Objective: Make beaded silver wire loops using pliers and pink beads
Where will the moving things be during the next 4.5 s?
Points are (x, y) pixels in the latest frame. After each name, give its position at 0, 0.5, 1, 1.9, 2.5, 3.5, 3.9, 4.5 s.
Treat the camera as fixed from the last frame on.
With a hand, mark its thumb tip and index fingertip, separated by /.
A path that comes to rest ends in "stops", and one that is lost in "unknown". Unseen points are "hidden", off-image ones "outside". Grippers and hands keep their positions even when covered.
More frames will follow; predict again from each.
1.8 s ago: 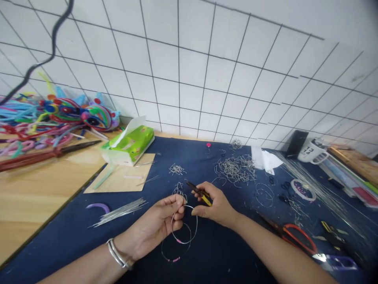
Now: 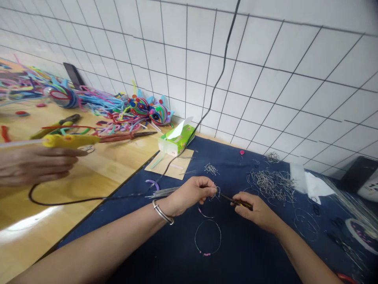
yellow-handled pliers: (237, 202) (237, 203) (235, 203) (239, 200) (237, 200) (245, 203) (250, 209) (250, 209)
silver wire loop with pink beads: (210, 204) (211, 207) (212, 207) (212, 204) (212, 205) (215, 212) (212, 219) (202, 236)
left hand: (217, 190)/(217, 192) (217, 189)/(216, 193) (216, 188)/(215, 193) (217, 188)/(217, 194) (218, 189)/(219, 195) (223, 199)/(223, 198) (224, 203)/(222, 202) (220, 220)/(219, 227)
right hand: (235, 208)/(232, 206) (233, 210)/(231, 208) (232, 208)/(231, 208) (236, 204)/(235, 204) (233, 205)/(233, 204) (234, 208)/(238, 200) (257, 218)/(257, 206) (313, 227)/(303, 211)

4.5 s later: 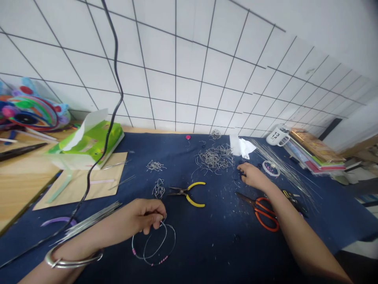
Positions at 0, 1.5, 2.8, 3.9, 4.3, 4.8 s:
plain silver wire loop: (240, 177) (194, 187) (183, 183) (181, 175) (182, 179) (183, 179)
left hand: (162, 216)/(164, 221) (183, 190)/(182, 190) (175, 178)/(180, 183) (173, 177)/(178, 183) (174, 177)/(177, 186) (174, 179)/(182, 180)
right hand: (244, 177)/(238, 169) (195, 187)/(195, 191) (199, 168)/(196, 171) (186, 192)/(185, 190) (190, 177)/(189, 169) (192, 176)/(193, 185)

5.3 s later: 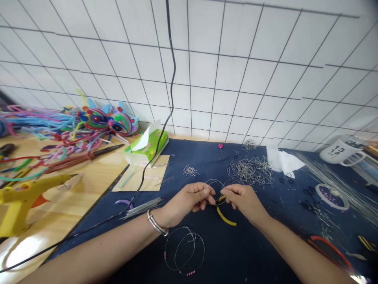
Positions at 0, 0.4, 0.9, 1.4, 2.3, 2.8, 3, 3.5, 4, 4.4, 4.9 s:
plain silver wire loop: (215, 192) (216, 195) (213, 192) (213, 186) (215, 188) (214, 190) (214, 191) (215, 196) (214, 196) (214, 195) (204, 181)
left hand: (211, 190)/(215, 194) (210, 190)/(214, 196) (208, 187)/(210, 189) (205, 184)/(209, 185) (206, 183)/(208, 188) (207, 184)/(208, 190) (207, 185)/(208, 191) (207, 192)/(204, 199) (207, 188)/(203, 193) (206, 184)/(205, 191) (197, 174)/(196, 179)
right hand: (224, 191)/(223, 196) (223, 192)/(223, 197) (223, 192)/(222, 196) (222, 188)/(220, 189) (223, 193)/(220, 194) (224, 191)/(221, 191) (224, 191)/(222, 194) (222, 196)/(223, 199) (221, 198)/(222, 200) (220, 198)/(219, 200) (221, 218)/(217, 199)

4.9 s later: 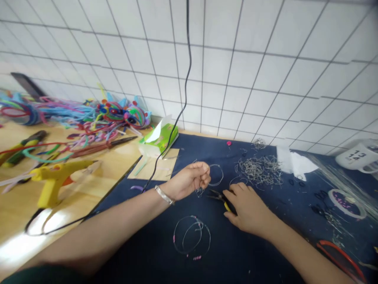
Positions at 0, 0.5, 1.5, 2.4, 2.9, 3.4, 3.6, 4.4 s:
yellow-handled pliers: (225, 203) (224, 196) (234, 187) (231, 188) (236, 182) (239, 217) stops
plain silver wire loop: (215, 175) (212, 174) (218, 173) (224, 183) (216, 171) (226, 186) (229, 195) (226, 202)
left hand: (209, 168)/(207, 172) (206, 166)/(205, 170) (212, 170)/(213, 174) (221, 183)/(221, 188) (212, 169)/(214, 173) (215, 177)/(218, 181) (220, 184)/(224, 189) (223, 188)/(227, 195)
right hand: (229, 213)/(225, 194) (230, 204)/(227, 197) (237, 185)/(230, 192) (238, 187)/(228, 192) (242, 188)/(238, 194) (240, 190)/(236, 187) (238, 191)/(234, 190) (236, 195)/(232, 196)

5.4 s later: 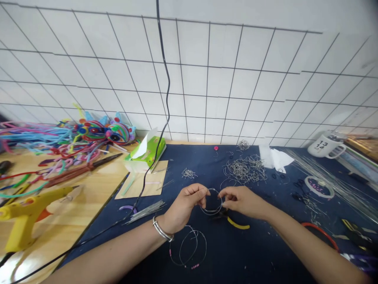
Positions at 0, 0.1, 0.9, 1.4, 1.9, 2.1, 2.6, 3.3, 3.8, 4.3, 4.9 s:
plain silver wire loop: (211, 202) (211, 204) (215, 210) (216, 209) (246, 204) (255, 201) (260, 203) (273, 209) (282, 217) (310, 225) (292, 207)
red-handled scissors: (318, 235) (317, 236) (315, 240) (313, 243) (322, 269) (314, 258) (305, 251) (313, 250) (324, 254) (349, 261) (340, 249)
left hand: (207, 190)/(210, 195) (207, 190)/(211, 196) (212, 199)/(213, 201) (214, 197)/(215, 202) (242, 192)/(242, 199) (250, 192)/(249, 202) (254, 195)/(255, 204) (268, 204)/(268, 215) (280, 213)/(284, 225) (304, 219)/(305, 231) (289, 200)/(291, 208)
right hand: (225, 204)/(219, 200) (239, 204)/(231, 196) (330, 261)/(310, 234) (323, 255)/(305, 230) (279, 259)/(267, 234) (276, 234)/(264, 238) (277, 230)/(263, 227) (286, 224)/(268, 224) (296, 229)/(277, 228) (309, 236)/(302, 234) (312, 228)/(300, 226)

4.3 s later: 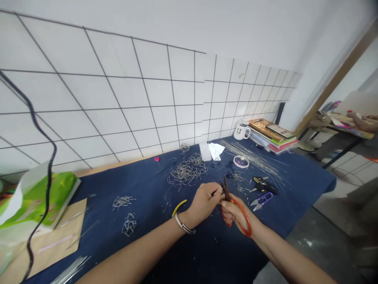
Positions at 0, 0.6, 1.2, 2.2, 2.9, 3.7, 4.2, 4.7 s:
plain silver wire loop: (223, 194) (214, 186) (178, 212) (173, 197) (175, 201) (176, 206) (178, 194) (177, 199)
left hand: (220, 192)/(221, 200) (211, 182)/(214, 187) (174, 198)/(176, 206) (157, 193)/(161, 193) (156, 193)/(163, 197) (158, 209)/(162, 208) (159, 197)/(158, 197) (164, 199)/(163, 202)
right hand: (223, 202)/(223, 202) (226, 195)/(223, 197) (229, 211)/(226, 203) (193, 190)/(189, 190) (192, 192)/(189, 195) (193, 193)/(192, 195) (200, 187)/(198, 187) (195, 189)/(193, 191)

